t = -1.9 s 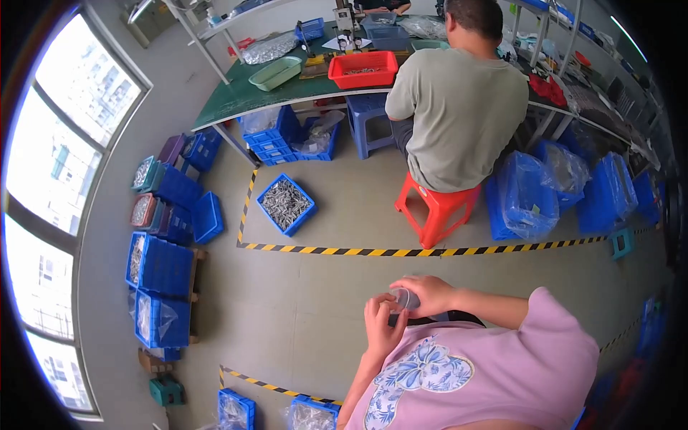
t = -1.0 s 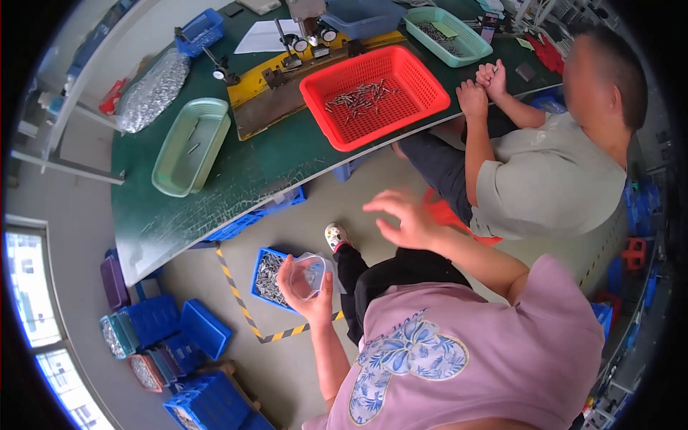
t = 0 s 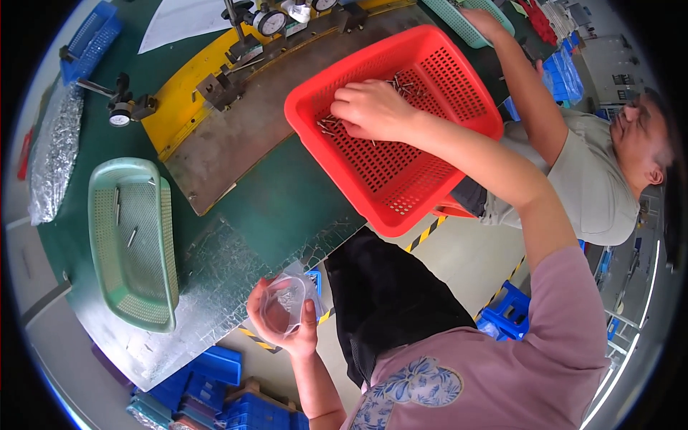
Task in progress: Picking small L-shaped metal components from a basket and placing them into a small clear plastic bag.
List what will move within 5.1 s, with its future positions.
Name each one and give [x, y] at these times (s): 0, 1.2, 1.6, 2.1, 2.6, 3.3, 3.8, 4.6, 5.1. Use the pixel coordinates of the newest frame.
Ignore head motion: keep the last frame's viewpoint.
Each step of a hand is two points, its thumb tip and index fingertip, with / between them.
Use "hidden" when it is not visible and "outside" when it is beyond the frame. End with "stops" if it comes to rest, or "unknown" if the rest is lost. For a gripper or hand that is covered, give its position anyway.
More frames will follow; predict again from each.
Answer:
small clear plastic bag: [290, 301] [293, 254] [297, 251] [297, 254] [313, 254] [303, 247] [293, 258] [315, 238] [316, 243]
left hand: [312, 302]/[255, 279] [322, 248]/[257, 226] [325, 244]/[262, 221] [324, 247]/[267, 225] [328, 243]/[288, 214] [325, 242]/[280, 216] [318, 251]/[265, 228] [341, 232]/[285, 206] [345, 235]/[290, 207]
right hand: [349, 122]/[346, 113] [313, 238]/[312, 228] [316, 238]/[316, 226] [313, 244]/[313, 231] [325, 245]/[330, 237] [367, 128]/[365, 120] [350, 121]/[352, 112] [339, 236]/[351, 221] [335, 238]/[350, 221]

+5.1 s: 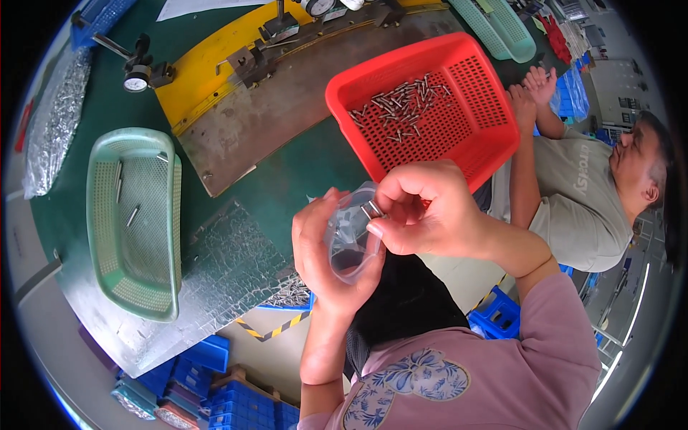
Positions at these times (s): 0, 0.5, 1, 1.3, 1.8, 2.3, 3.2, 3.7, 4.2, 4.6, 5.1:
small clear plastic bag: [350, 234] [344, 245] [322, 239] [321, 243] [319, 240] [350, 230] [357, 234] [362, 239] [341, 236] [331, 239] [327, 242]
pinch of small metal pins: hidden hidden hidden hidden [365, 136] [375, 200] [382, 203] [364, 231] hidden hidden hidden
left hand: [376, 228]/[331, 195] [360, 232]/[336, 200] [342, 235]/[300, 205] [342, 237]/[297, 209] [342, 232]/[294, 207] [368, 222]/[329, 192] [374, 225]/[338, 195] [376, 229]/[350, 193] [352, 232]/[325, 201] [345, 236]/[312, 206] unknown
right hand: [373, 231]/[390, 215] [355, 238]/[365, 224] [373, 117]/[371, 112] [363, 117]/[364, 114] [372, 143]/[374, 136] [380, 220]/[376, 207] [386, 224]/[381, 206] [380, 229]/[378, 219] [360, 120]/[359, 117] [366, 117]/[365, 115] [382, 115]/[385, 112]

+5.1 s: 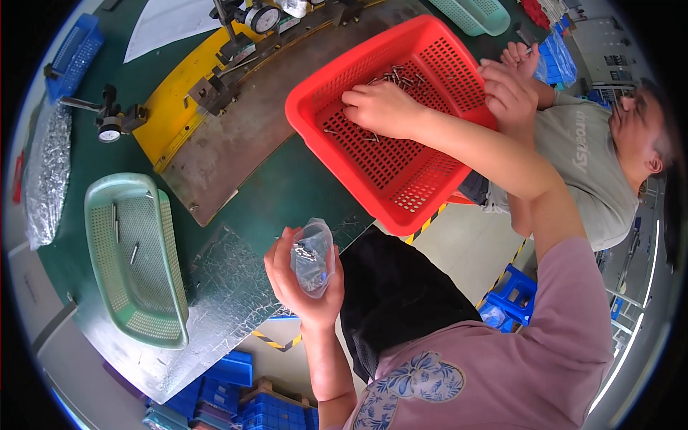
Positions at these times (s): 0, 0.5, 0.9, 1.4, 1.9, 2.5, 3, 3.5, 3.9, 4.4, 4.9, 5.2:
small clear plastic bag: [314, 256] [310, 259] [307, 259] [331, 246] [337, 248] [337, 242] [328, 247] [323, 252] [315, 253] [330, 252] [352, 265] [333, 247]
pinch of small metal pins: hidden hidden [336, 119] [348, 212] [350, 213] hidden hidden hidden hidden hidden hidden hidden
pinch of small metal pins: hidden hidden hidden hidden hidden hidden hidden hidden [349, 141] [347, 228] hidden hidden
right hand: [358, 115]/[361, 112] [338, 130]/[341, 126] [343, 121]/[345, 112] [357, 226]/[345, 216] [357, 227]/[348, 221] [373, 108]/[376, 105] [366, 118]/[372, 112] [373, 112]/[375, 108] [358, 153]/[362, 148] [362, 242]/[358, 233] [357, 250]/[363, 240] [354, 133]/[355, 126]

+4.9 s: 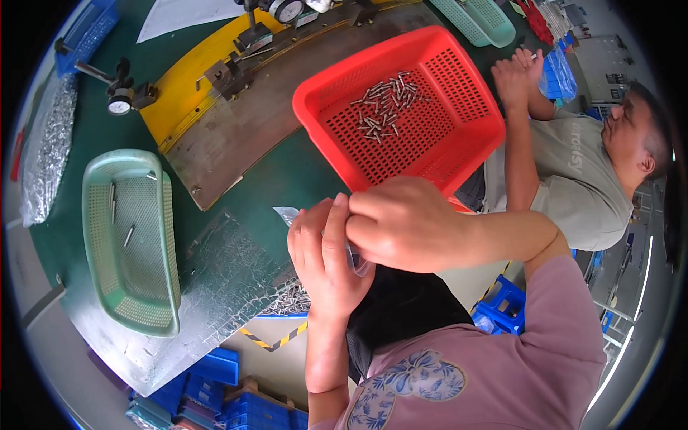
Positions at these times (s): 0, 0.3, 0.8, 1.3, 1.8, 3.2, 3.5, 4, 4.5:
small clear plastic bag: [356, 256] [338, 237] [328, 241] [327, 240] [333, 235] [335, 238] [330, 239] [327, 239] [334, 239]
left hand: [357, 240]/[337, 196] [351, 232]/[317, 202] [343, 235]/[304, 209] [343, 234]/[302, 208] [350, 228]/[301, 197] [347, 233]/[313, 204] [344, 233]/[308, 206] [342, 233]/[301, 207] [351, 231]/[306, 201]
right hand: [361, 241]/[369, 230] [364, 128]/[365, 121] [366, 111]/[368, 104] [368, 101]/[361, 96] [376, 205]/[358, 189] [375, 107]/[385, 106] [378, 121]/[385, 116] [357, 123]/[370, 120] [364, 220]/[362, 209]

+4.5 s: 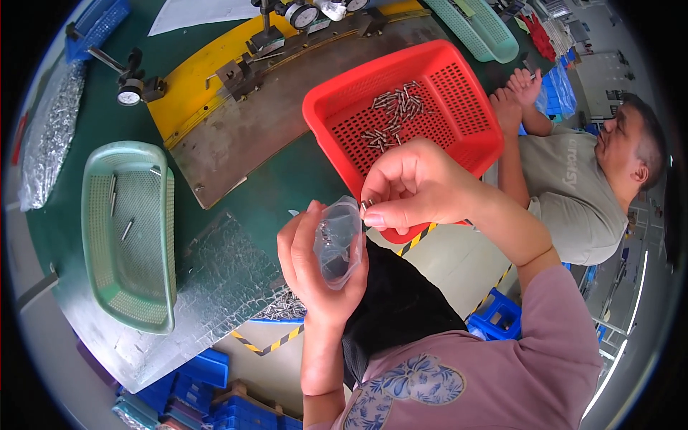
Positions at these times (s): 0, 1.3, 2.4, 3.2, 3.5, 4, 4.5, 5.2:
small clear plastic bag: [338, 242] [341, 249] [334, 238] [345, 238] [353, 251] [342, 240] [335, 242] [325, 246]
pinch of small metal pins: hidden hidden [390, 166] [373, 201] hidden hidden hidden hidden
left hand: [353, 235]/[313, 203] [355, 243]/[322, 214] [349, 232]/[308, 203] [361, 229]/[322, 197] [365, 238]/[334, 198] [354, 238]/[322, 202] unknown
right hand: [369, 223]/[367, 213] [386, 132]/[388, 127] [396, 165]/[397, 144] [378, 210]/[385, 184] [361, 244]/[355, 239] [390, 119]/[401, 120] [383, 116]/[398, 118] [397, 128]/[401, 123]

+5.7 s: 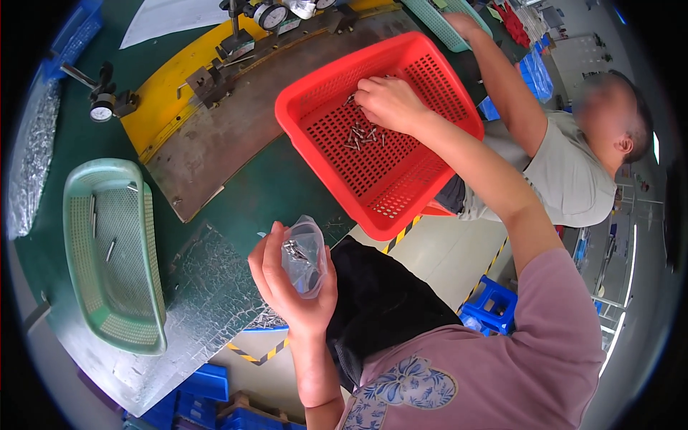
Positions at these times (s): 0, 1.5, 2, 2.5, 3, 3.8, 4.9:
small clear plastic bag: [303, 256] [330, 262] [319, 252] [315, 252] [315, 250] [317, 242] [338, 242]
pinch of small metal pins: hidden hidden hidden [372, 116] [376, 113] [357, 160] hidden
left hand: [319, 249]/[276, 224] [343, 255]/[307, 214] [330, 248]/[294, 217] [329, 247]/[289, 217] [329, 245]/[289, 214] [330, 236]/[292, 205] [349, 242]/[314, 199]
right hand: [367, 107]/[364, 101] [341, 247]/[338, 233] [364, 106]/[363, 98] [370, 118]/[373, 113] [375, 118]/[377, 109] [363, 167]/[353, 165] [346, 246]/[346, 242]

